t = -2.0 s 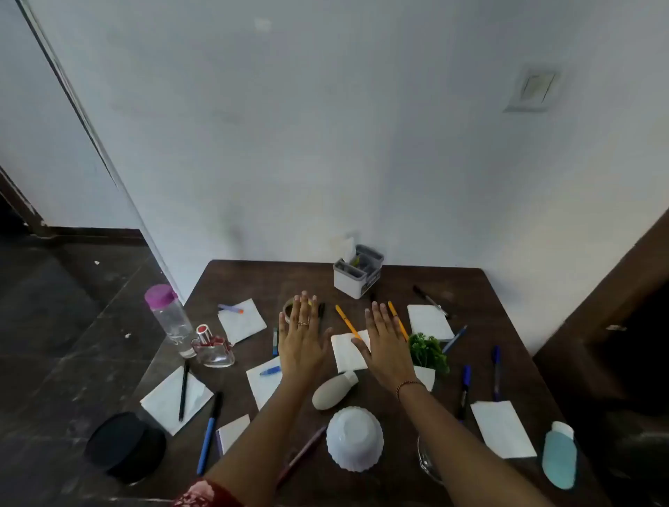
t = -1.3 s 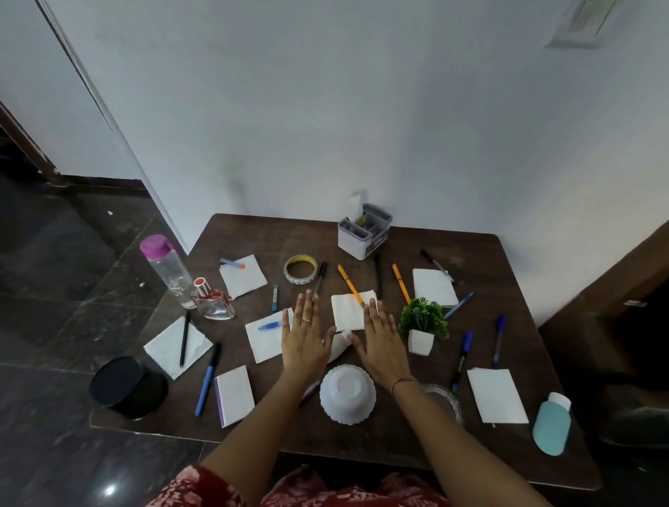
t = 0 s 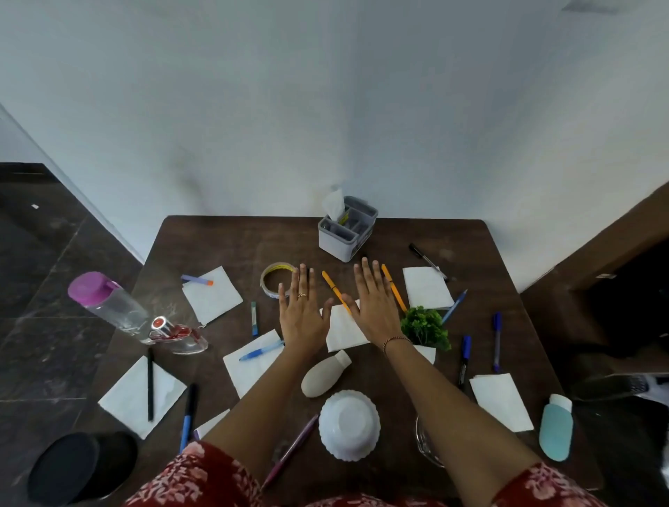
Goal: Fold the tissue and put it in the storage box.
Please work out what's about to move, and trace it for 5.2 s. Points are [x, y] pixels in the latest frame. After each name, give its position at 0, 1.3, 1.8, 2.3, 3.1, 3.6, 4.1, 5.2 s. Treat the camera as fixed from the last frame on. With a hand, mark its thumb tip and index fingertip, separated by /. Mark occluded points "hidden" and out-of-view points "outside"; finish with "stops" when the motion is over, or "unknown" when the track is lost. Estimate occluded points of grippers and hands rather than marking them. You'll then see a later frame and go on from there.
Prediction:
left hand: [330, 294]/[307, 268] [340, 230]/[339, 232] [323, 224]/[322, 215] [327, 223]/[324, 215] [321, 259]/[316, 255] [321, 325]/[320, 323] [325, 335]/[315, 327] [328, 319]/[304, 319]
right hand: [344, 290]/[359, 267] [378, 210]/[376, 212] [375, 219]/[376, 220] [378, 222]/[380, 224] [379, 240]/[377, 239] [364, 314]/[364, 300] [365, 329]/[369, 307] [354, 318]/[362, 312]

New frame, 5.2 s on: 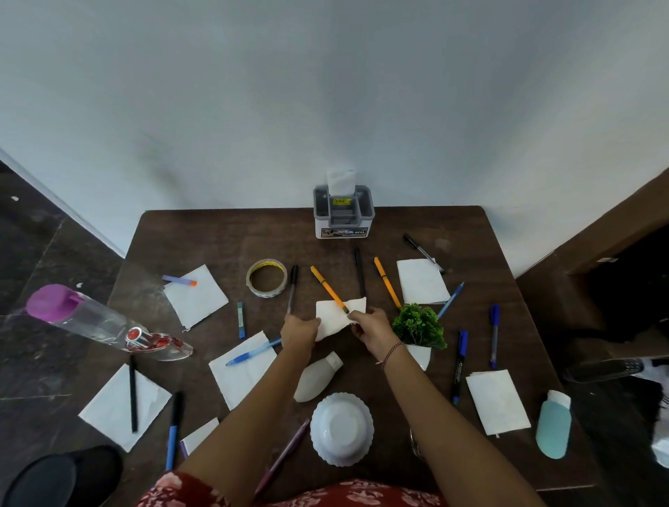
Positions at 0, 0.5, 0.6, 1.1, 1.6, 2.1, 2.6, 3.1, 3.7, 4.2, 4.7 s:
white tissue: [339, 317] [332, 320] [334, 322] [313, 317] [324, 295] [323, 291] [335, 278] [331, 276] [340, 242] [345, 189] [344, 198]
left hand: [318, 319]/[294, 319] [325, 325]/[306, 323] [324, 324]/[305, 322] [315, 307]/[308, 307] [302, 264]/[314, 279] [311, 283]/[307, 275] [316, 281]/[317, 272] [320, 272]/[309, 257] [321, 243]/[316, 231] [333, 196]/[333, 190] [331, 196]/[335, 188]
right hand: [345, 318]/[354, 310] [342, 321]/[345, 318] [341, 324]/[344, 320] [328, 311]/[334, 279] [335, 290]/[335, 279] [340, 285]/[338, 272] [351, 271]/[341, 264] [356, 264]/[338, 259] [343, 244]/[350, 235] [349, 196]/[353, 184] [351, 198]/[353, 192]

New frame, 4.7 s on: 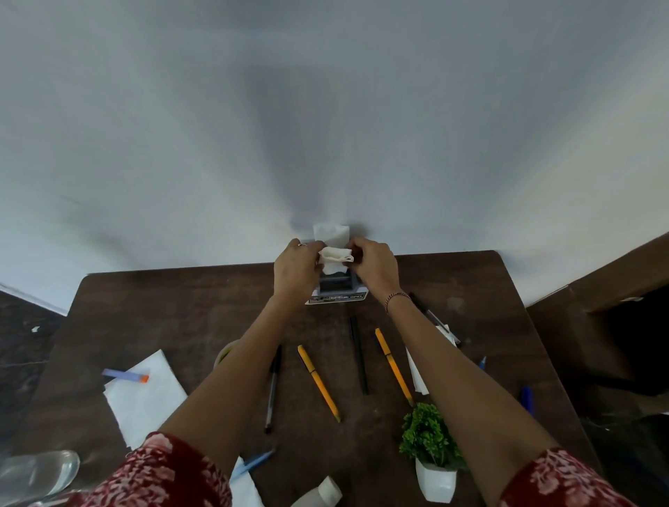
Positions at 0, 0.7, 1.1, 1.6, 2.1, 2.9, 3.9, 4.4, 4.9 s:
white tissue: [145, 397] [145, 397] [145, 397] [145, 397] [145, 397] [138, 389] [171, 378] [232, 375] [299, 366]
left hand: [319, 260]/[324, 247] [321, 250]/[318, 248] [308, 264]/[300, 252] [287, 319]/[284, 304] [164, 390]/[155, 380] [136, 396]/[121, 401] [147, 390]/[152, 394] [204, 386]/[192, 368] [276, 379]/[270, 354]
right hand: [344, 260]/[346, 251] [338, 259]/[345, 250] [345, 269]/[354, 251] [329, 315]/[333, 304] [209, 387]/[205, 371] [167, 392]/[168, 370] [161, 381]/[186, 343] [247, 358]/[246, 370] [311, 371]/[310, 357]

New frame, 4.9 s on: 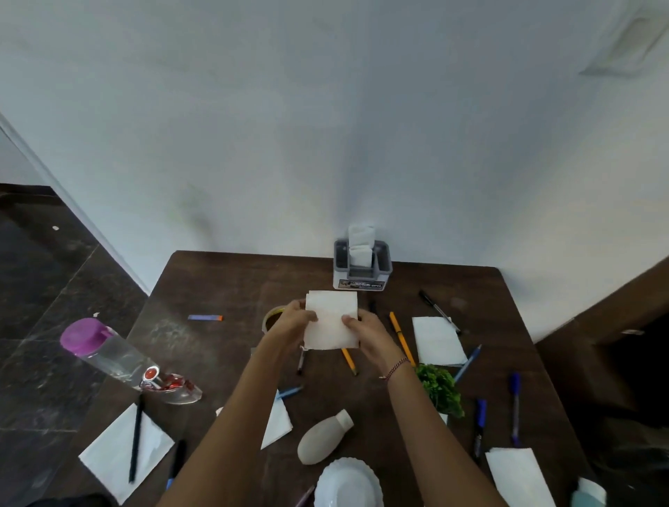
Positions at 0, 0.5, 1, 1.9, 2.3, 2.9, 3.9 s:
white tissue: [331, 319] [350, 314] [347, 302] [365, 256] stops
left hand: [316, 320]/[310, 308] [324, 309]/[332, 305] [332, 297]/[332, 289] [358, 253]/[353, 249] [353, 253]/[354, 245] [356, 257]/[356, 245] [356, 264]/[355, 252]
right hand: [342, 317]/[341, 313] [364, 307]/[354, 303] [374, 286]/[363, 282] [368, 260]/[373, 245] [373, 255]/[377, 250] [370, 260]/[379, 254] [371, 266]/[377, 252]

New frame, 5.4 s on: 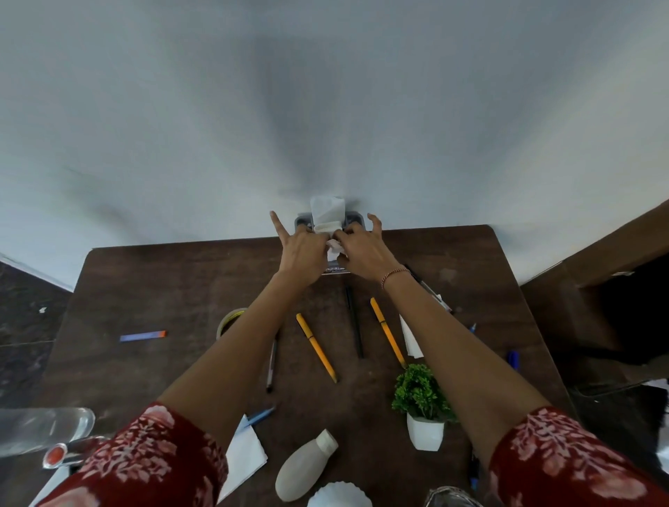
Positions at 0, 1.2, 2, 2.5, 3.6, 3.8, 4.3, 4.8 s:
white tissue: [243, 456] [243, 456] [243, 456] [219, 462] outside outside [224, 478] [277, 419]
left hand: [320, 245]/[325, 245] [276, 295]/[273, 276] [187, 461]/[183, 438] [195, 462]/[191, 441] outside [163, 500]/[147, 490] [217, 455]/[213, 452] [275, 400]/[275, 389]
right hand: [339, 252]/[335, 236] [311, 302]/[314, 291] [242, 449]/[247, 417] [244, 452]/[247, 410] outside/[220, 499] outside/[213, 497] [240, 456]/[242, 452] [281, 401]/[289, 390]

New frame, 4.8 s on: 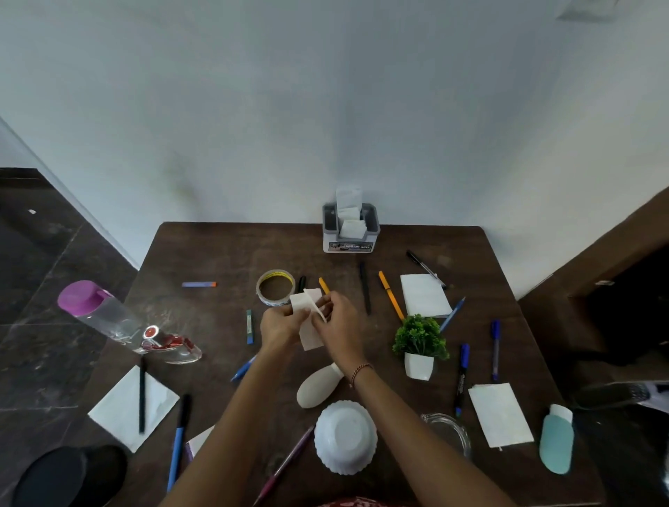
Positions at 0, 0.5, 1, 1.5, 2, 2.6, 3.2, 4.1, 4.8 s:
white tissue: [309, 317] [312, 284] [327, 268] [341, 212] [336, 209] [331, 213] stops
white tissue: [133, 408] [133, 408] [133, 408] [133, 408] [133, 408] [133, 408] [133, 408] [133, 408] [144, 397]
left hand: [307, 312]/[306, 310] [311, 284]/[313, 292] [318, 264]/[318, 271] [327, 204]/[338, 213] [319, 197]/[333, 212] [304, 212]/[320, 218] [251, 264]/[260, 258] [70, 388]/[73, 389] [120, 407]/[109, 396]
right hand: [312, 308]/[318, 302] [308, 296]/[310, 285] [325, 269]/[329, 271] [339, 208]/[339, 206] [332, 200]/[328, 209] [335, 207]/[332, 212] [272, 269]/[267, 269] [141, 391]/[132, 389] [128, 416]/[132, 405]

